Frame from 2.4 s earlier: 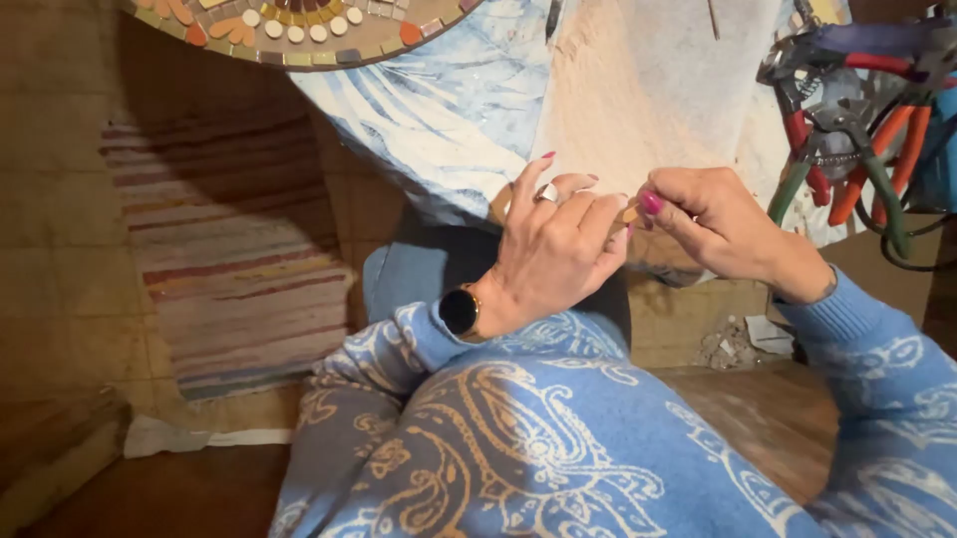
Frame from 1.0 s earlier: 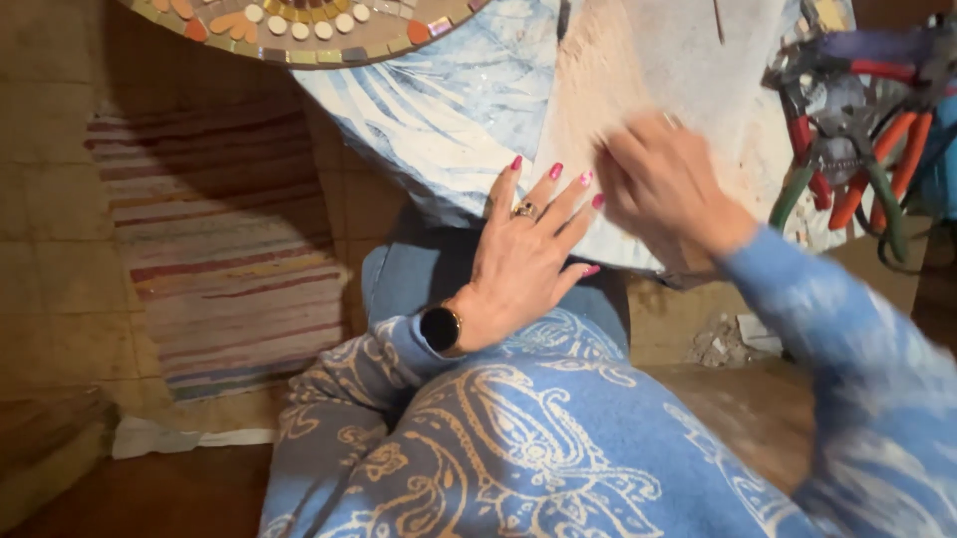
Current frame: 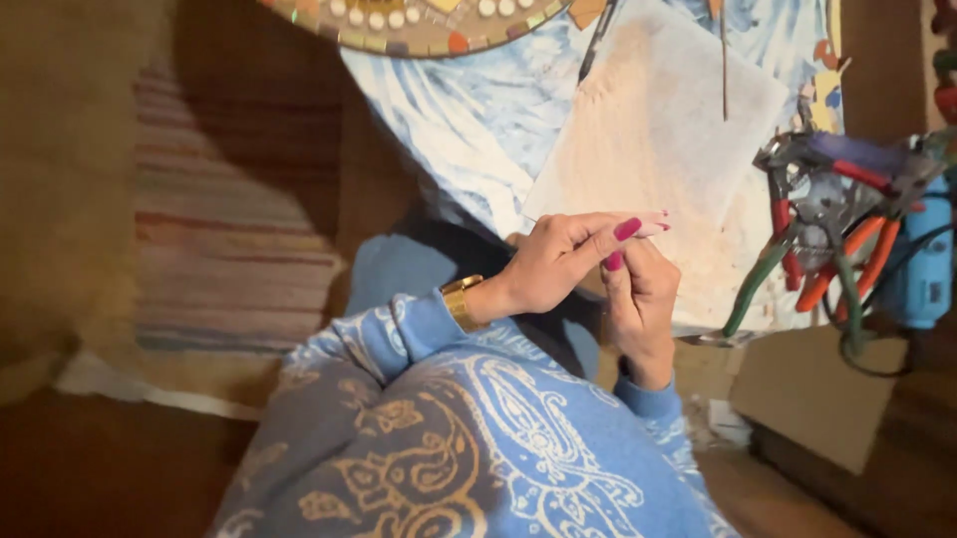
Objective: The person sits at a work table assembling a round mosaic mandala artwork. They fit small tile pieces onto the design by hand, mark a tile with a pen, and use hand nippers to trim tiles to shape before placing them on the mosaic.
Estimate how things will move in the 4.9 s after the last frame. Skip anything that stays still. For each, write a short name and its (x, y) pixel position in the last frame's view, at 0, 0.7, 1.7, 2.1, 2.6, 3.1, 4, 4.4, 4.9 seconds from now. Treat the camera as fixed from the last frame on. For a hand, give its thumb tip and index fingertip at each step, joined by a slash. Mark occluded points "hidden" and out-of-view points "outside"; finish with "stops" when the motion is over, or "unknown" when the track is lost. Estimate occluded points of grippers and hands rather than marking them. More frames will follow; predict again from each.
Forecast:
small orange petal-shaped tile: hidden (611, 255) (608, 258) (607, 264) (617, 216) (630, 220) (655, 227) (647, 231) (636, 236)
left hand: (623, 233)/(641, 223) (614, 233)/(642, 246) (611, 230)/(638, 241) (619, 231)/(652, 230) (563, 223)/(581, 187) (570, 283)/(578, 237) (570, 288)/(578, 238) (570, 287)/(581, 233) (578, 291)/(578, 238)
right hand: (605, 260)/(598, 255) (616, 254)/(603, 262) (617, 263)/(604, 273) (620, 264)/(605, 281) (624, 214)/(632, 226) (595, 195)/(604, 198) (655, 239)/(656, 270) (604, 223)/(612, 224) (668, 242)/(677, 253)

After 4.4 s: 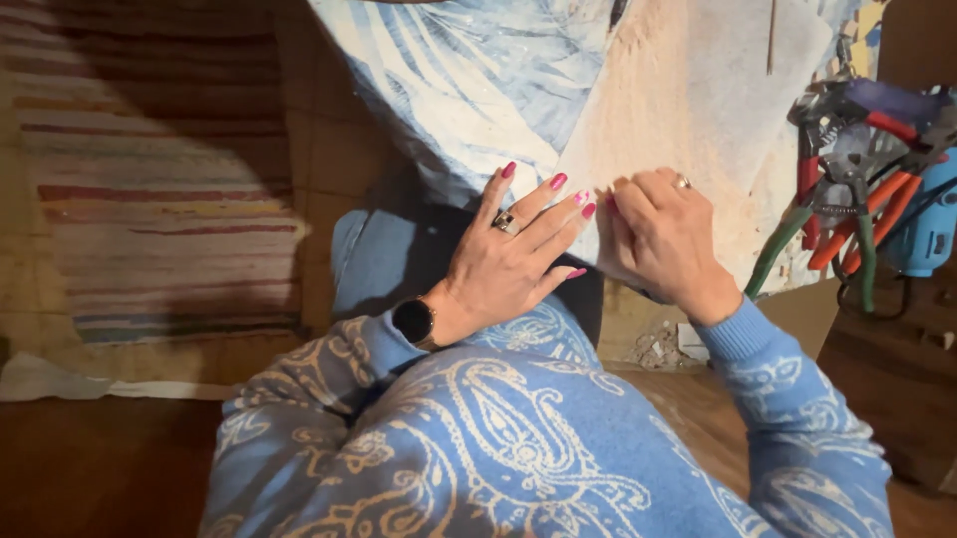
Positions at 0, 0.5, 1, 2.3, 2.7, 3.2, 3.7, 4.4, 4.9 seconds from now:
small orange petal-shaped tile: (658, 213) (648, 221) (637, 230) (632, 248) (623, 257) (624, 256) (635, 260) hidden hidden
left hand: (570, 273)/(582, 214) (579, 280)/(579, 221) (615, 255)/(647, 203) (608, 283)/(637, 229) (597, 260)/(641, 214) (606, 266)/(639, 228) (612, 263)/(631, 244) (579, 279)/(589, 233) (576, 271)/(590, 230)
right hand: (608, 201)/(617, 203) (675, 216)/(685, 229) (647, 231)/(629, 240) (627, 255)/(621, 262) (616, 266)/(606, 268) (623, 262)/(607, 273) (647, 260)/(617, 270) (643, 225)/(641, 205) (647, 237)/(642, 213)

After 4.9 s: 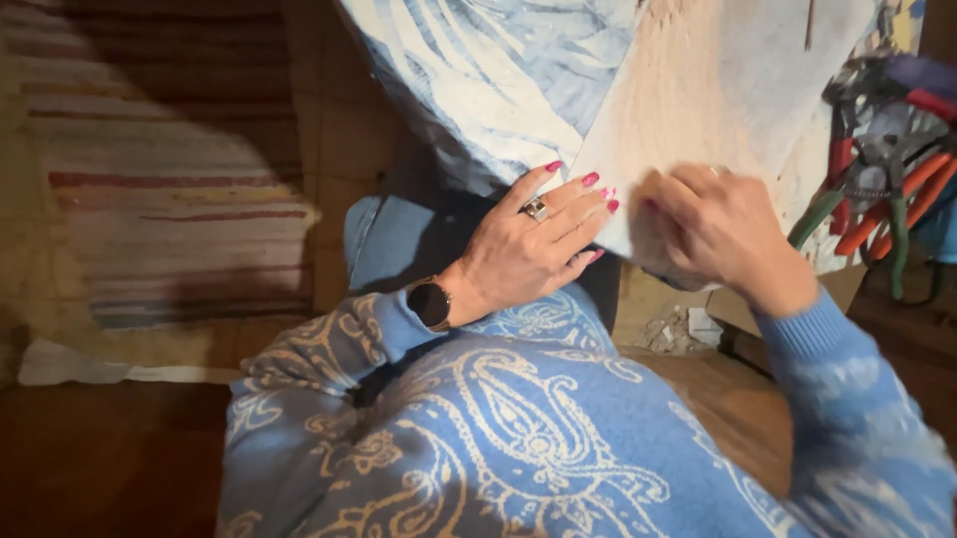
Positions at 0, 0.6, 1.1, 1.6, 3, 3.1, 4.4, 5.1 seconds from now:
left hand: (588, 253)/(603, 211) (588, 252)/(606, 218) (578, 247)/(599, 216) (582, 234)/(603, 199) (586, 260)/(602, 207) (585, 261)/(603, 210) (584, 272)/(593, 216) (584, 274)/(590, 219)
right hand: (661, 218)/(657, 193) (696, 249)/(685, 225) (682, 239)/(687, 264) (638, 210)/(649, 197) (638, 215)/(647, 213) (625, 211)/(633, 198) (609, 192)/(620, 186) (612, 206)/(621, 190)

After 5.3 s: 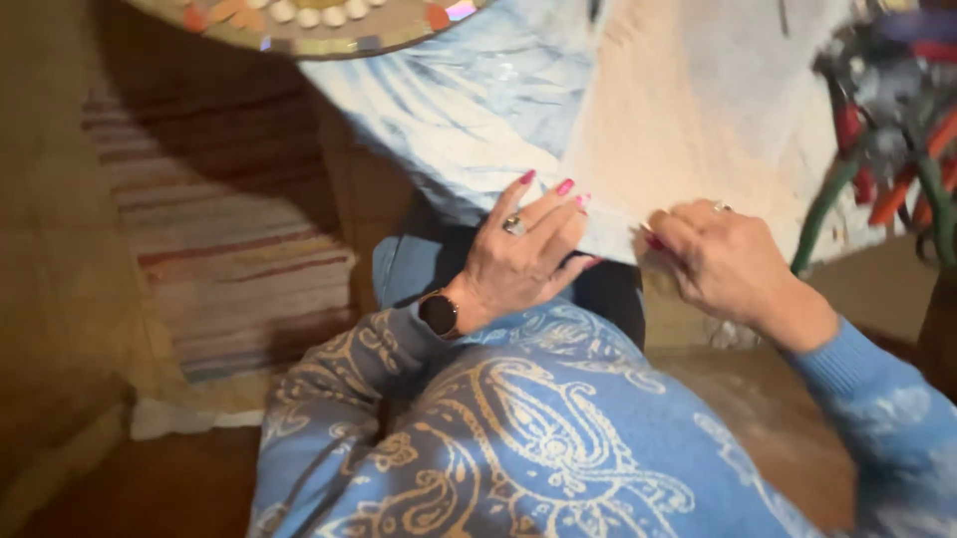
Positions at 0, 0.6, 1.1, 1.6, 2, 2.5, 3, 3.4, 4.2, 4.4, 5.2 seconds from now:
left hand: (588, 258)/(581, 216) (584, 250)/(580, 208) (581, 256)/(582, 208) (583, 251)/(581, 208) (587, 249)/(581, 207) (583, 252)/(582, 208) (590, 254)/(582, 206) (593, 257)/(578, 207) (593, 253)/(574, 207) (608, 257)/(600, 186) (630, 254)/(656, 205)
right hand: (651, 252)/(658, 236) (665, 242)/(671, 258) (598, 206)/(605, 178) (654, 224)/(642, 196) (665, 200)/(682, 191) (635, 207)/(640, 203) (607, 196)/(610, 181) (621, 197)/(604, 170) (667, 221)/(659, 212) (645, 216)/(652, 227) (657, 239)/(649, 247)

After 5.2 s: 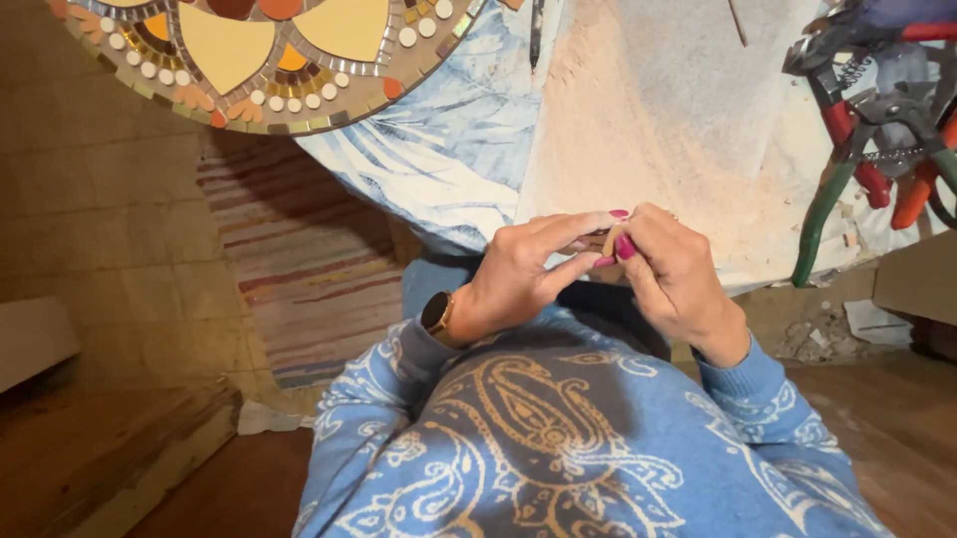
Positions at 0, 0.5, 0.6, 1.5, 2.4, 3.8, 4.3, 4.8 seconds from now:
small orange petal-shaped tile: (612, 239) (611, 239) (607, 243) (588, 226) (517, 188) stops
left hand: (596, 259)/(611, 210) (595, 258)/(612, 205) (596, 258)/(616, 208) (568, 238)/(574, 199) (515, 195)/(493, 177) (494, 191)/(486, 186) (489, 194)/(477, 175) (485, 187)/(481, 168)
right hand: (621, 243)/(615, 252) (624, 249)/(613, 252) (615, 244)/(612, 249) (592, 238)/(607, 221) (529, 194)/(534, 186) (566, 193)/(550, 174) (553, 190)/(556, 172) (552, 193)/(552, 178)

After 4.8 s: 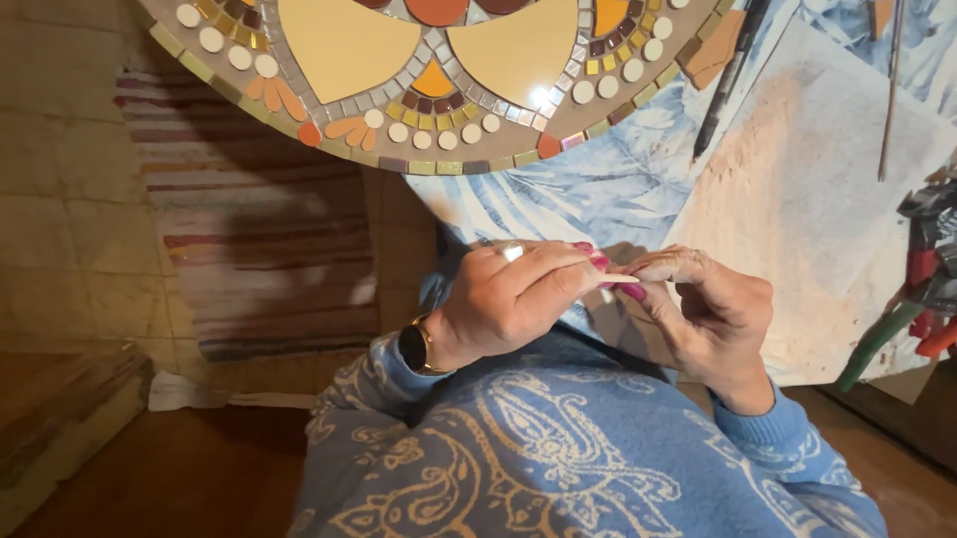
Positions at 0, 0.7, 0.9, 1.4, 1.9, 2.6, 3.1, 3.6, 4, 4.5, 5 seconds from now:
small orange petal-shaped tile: (619, 278) (628, 276) (691, 201) (566, 161) (552, 166) (550, 162) (545, 162) (548, 166) stops
left hand: (590, 283)/(596, 266) (595, 290)/(587, 267) (625, 351)/(611, 276) (622, 362)/(626, 318) (617, 355)/(620, 319) (621, 354)/(625, 316) (616, 356)/(623, 311) (619, 368)/(630, 318) (619, 368)/(627, 321) (611, 366)/(625, 327) (628, 376)/(636, 354)
right hand: (634, 285)/(641, 273) (654, 281)/(653, 263) (699, 203)/(701, 203) (586, 161)/(588, 123) (566, 159)/(572, 118) (559, 152)/(574, 106) (562, 151)/(578, 114) (559, 149)/(576, 120) (558, 153)/(578, 122) (623, 186)/(648, 146) (812, 265)/(835, 250)

